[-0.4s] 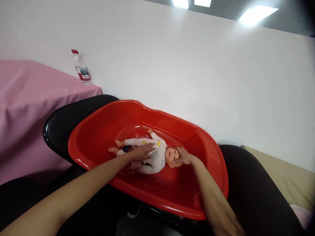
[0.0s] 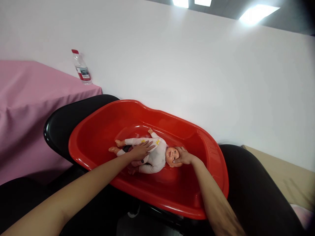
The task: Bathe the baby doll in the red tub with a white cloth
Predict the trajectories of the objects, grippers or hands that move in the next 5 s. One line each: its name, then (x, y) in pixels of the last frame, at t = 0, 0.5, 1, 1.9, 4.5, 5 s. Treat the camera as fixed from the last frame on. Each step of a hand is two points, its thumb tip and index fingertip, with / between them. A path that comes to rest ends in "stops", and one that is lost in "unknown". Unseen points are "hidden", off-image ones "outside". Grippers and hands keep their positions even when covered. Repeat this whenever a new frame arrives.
white patterned cloth: (146, 146) (141, 146) (135, 146) (128, 143) (130, 144) (127, 143)
left hand: (148, 153)/(157, 147) (142, 149)/(151, 143) (138, 146)/(144, 139) (131, 144)/(132, 138) (134, 144)/(136, 139) (130, 143)/(131, 139)

